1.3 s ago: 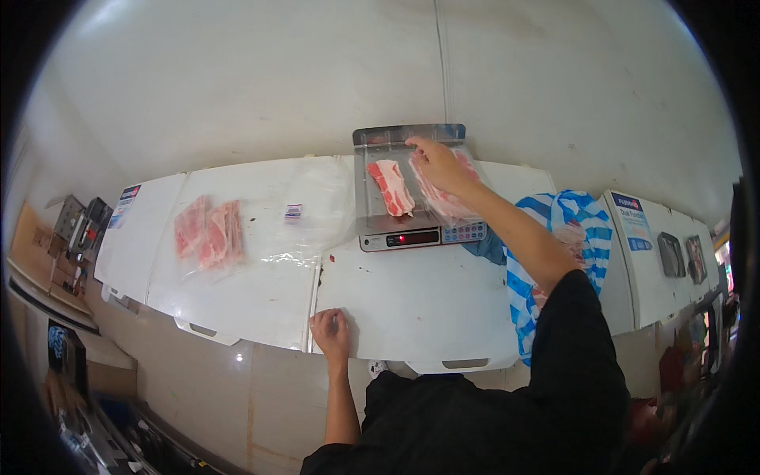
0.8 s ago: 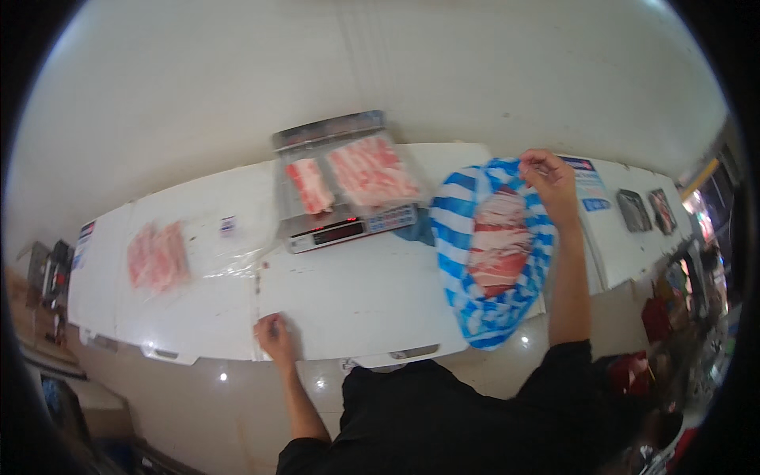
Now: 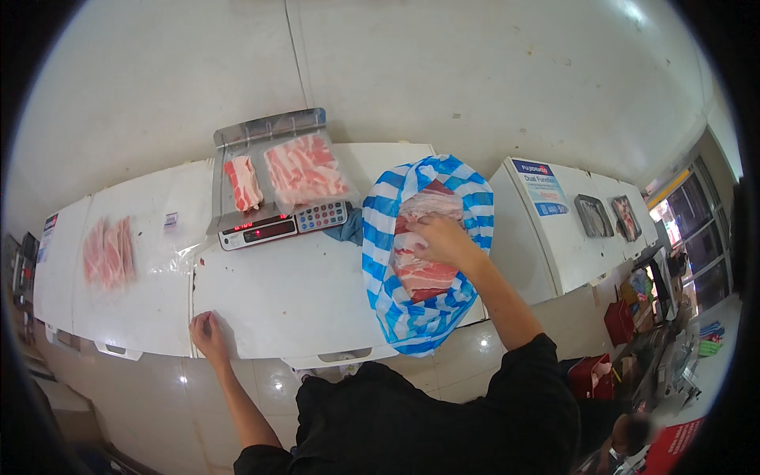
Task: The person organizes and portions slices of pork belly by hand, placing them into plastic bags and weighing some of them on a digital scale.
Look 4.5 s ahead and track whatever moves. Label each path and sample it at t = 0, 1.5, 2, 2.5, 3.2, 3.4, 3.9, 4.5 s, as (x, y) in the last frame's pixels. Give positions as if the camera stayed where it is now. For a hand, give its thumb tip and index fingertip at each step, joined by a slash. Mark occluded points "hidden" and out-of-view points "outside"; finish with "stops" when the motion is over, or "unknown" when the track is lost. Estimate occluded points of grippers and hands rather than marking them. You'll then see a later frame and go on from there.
long pork belly slice: hidden (446, 200) (254, 177) (244, 182) stops
left hand: (210, 317)/(209, 315) (213, 318)/(212, 315) (221, 315)/(219, 315) (231, 321)/(228, 319) (232, 322)/(230, 319) (228, 320)/(227, 319) (218, 318)/(218, 318) (210, 317)/(209, 316)
right hand: (417, 248)/(412, 230) (457, 158)/(454, 142) (253, 152)/(258, 137) (307, 153)/(309, 136) (353, 159)/(359, 147) (337, 166)/(340, 157) (450, 260)/(448, 252) (468, 224)/(468, 215)

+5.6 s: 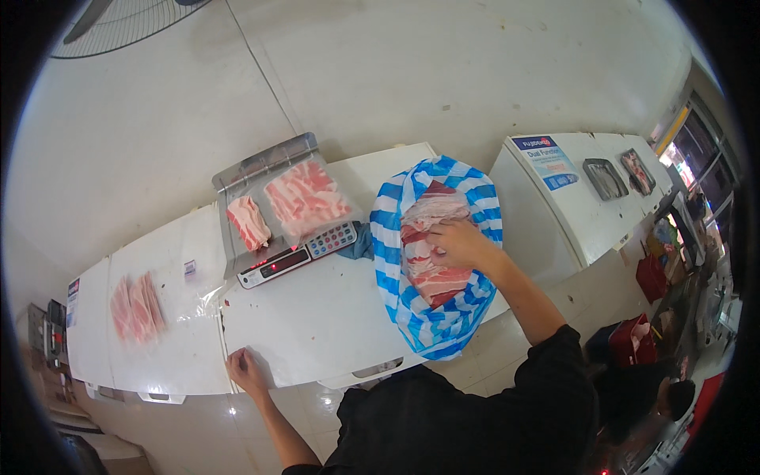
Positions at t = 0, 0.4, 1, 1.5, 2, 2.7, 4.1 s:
small pork belly slice: hidden hidden hidden hidden hidden (429, 225) (514, 215)
right hand: (436, 257)/(430, 241) (432, 253)/(431, 242) (423, 258)/(426, 244) (430, 243)/(432, 236) (430, 238)/(431, 226) (428, 236)/(417, 227) (528, 213)/(524, 206)

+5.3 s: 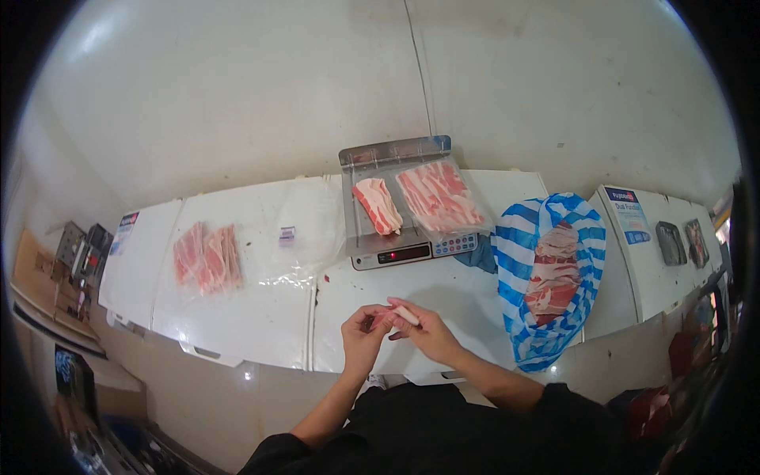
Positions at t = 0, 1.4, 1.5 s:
small pork belly slice: (401, 316) (383, 206) (383, 206)
left hand: (391, 316)/(389, 311) (384, 354)/(385, 351) (388, 355)/(388, 352)
right hand: (397, 320)/(389, 300) (497, 212)/(496, 231) (496, 213)/(496, 232)

